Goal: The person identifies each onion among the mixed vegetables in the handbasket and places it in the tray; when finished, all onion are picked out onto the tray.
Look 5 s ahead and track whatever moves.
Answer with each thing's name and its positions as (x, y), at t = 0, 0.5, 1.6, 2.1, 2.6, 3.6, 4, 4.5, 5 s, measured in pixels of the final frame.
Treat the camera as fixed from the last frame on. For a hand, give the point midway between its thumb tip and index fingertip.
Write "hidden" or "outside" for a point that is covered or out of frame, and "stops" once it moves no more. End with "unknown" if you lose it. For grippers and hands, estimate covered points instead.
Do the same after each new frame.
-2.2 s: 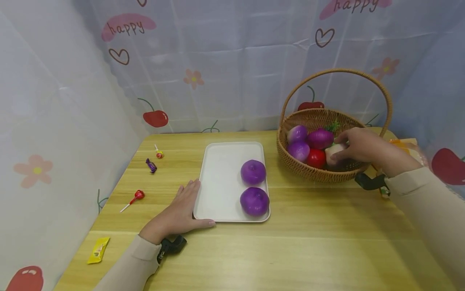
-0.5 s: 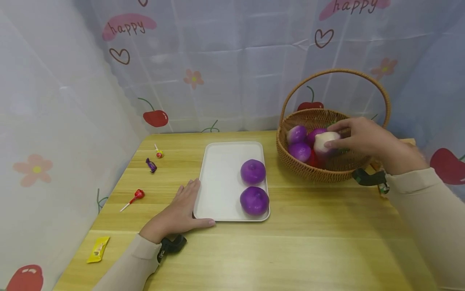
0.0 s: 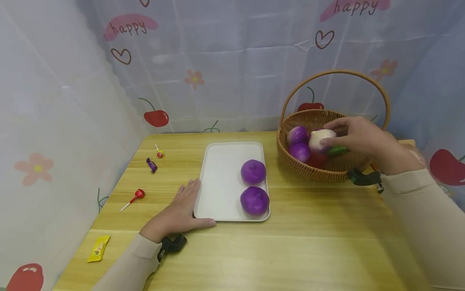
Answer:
white onion: (321, 142) (316, 136) (261, 134) (248, 137) (248, 144) (250, 150) stops
right hand: (323, 136) (319, 131) (264, 129) (251, 131) (250, 139) (251, 145) (250, 147) (253, 148) (254, 149)

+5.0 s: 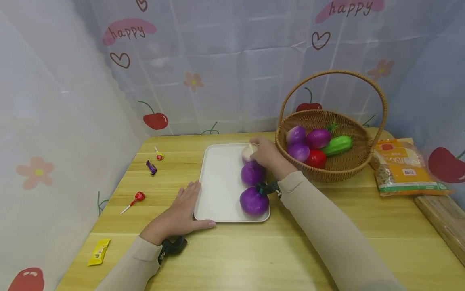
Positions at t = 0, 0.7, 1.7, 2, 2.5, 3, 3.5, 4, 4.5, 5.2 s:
right hand: (253, 150) (246, 145) (253, 133) (263, 129) (275, 126) (295, 122) (314, 118) (319, 120) (321, 124) (319, 127)

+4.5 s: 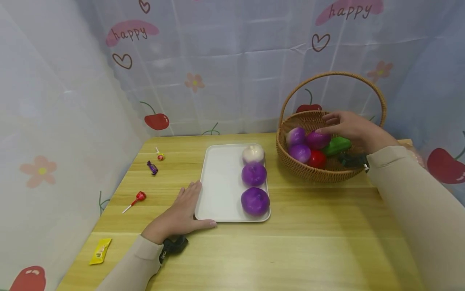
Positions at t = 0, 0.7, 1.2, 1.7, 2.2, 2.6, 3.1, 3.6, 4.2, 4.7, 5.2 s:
magenta onion: (318, 140) (318, 140) (318, 140) (318, 140) (318, 140) (318, 140) (317, 140) (317, 140) (318, 137) (314, 130) (291, 133)
right hand: (321, 125) (319, 128) (319, 130) (317, 132) (316, 133) (316, 134) (315, 136) (315, 137) (316, 134) (313, 128) (290, 131)

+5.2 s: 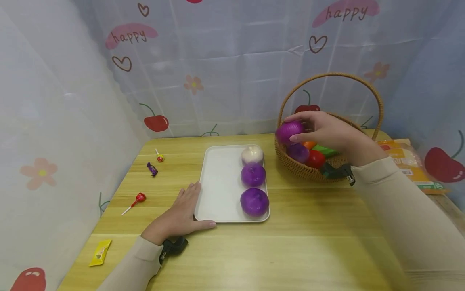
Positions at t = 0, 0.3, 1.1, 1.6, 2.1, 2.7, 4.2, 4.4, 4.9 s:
magenta onion: (289, 133) (269, 143) (223, 185) (216, 201) (216, 203) stops
right hand: (289, 132) (268, 142) (223, 186) (216, 202) (217, 203) (220, 201) (272, 138) (281, 133) (292, 130)

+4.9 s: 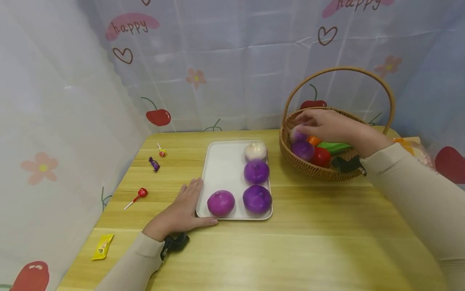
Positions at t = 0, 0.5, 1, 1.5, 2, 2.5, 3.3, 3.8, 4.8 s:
right hand: (297, 127) (305, 127) (306, 130) (306, 132) (302, 137) (302, 141) (304, 146) stops

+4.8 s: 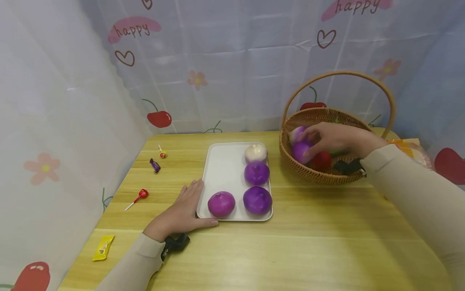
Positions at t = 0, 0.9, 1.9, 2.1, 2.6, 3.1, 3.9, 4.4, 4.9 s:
light purple onion: (302, 151) (287, 136) (231, 164) (228, 166) (226, 175) (227, 177) (231, 179) stops
right hand: (302, 149) (291, 134) (233, 161) (229, 164) (226, 173) (228, 174) (228, 171) (226, 165) (235, 149)

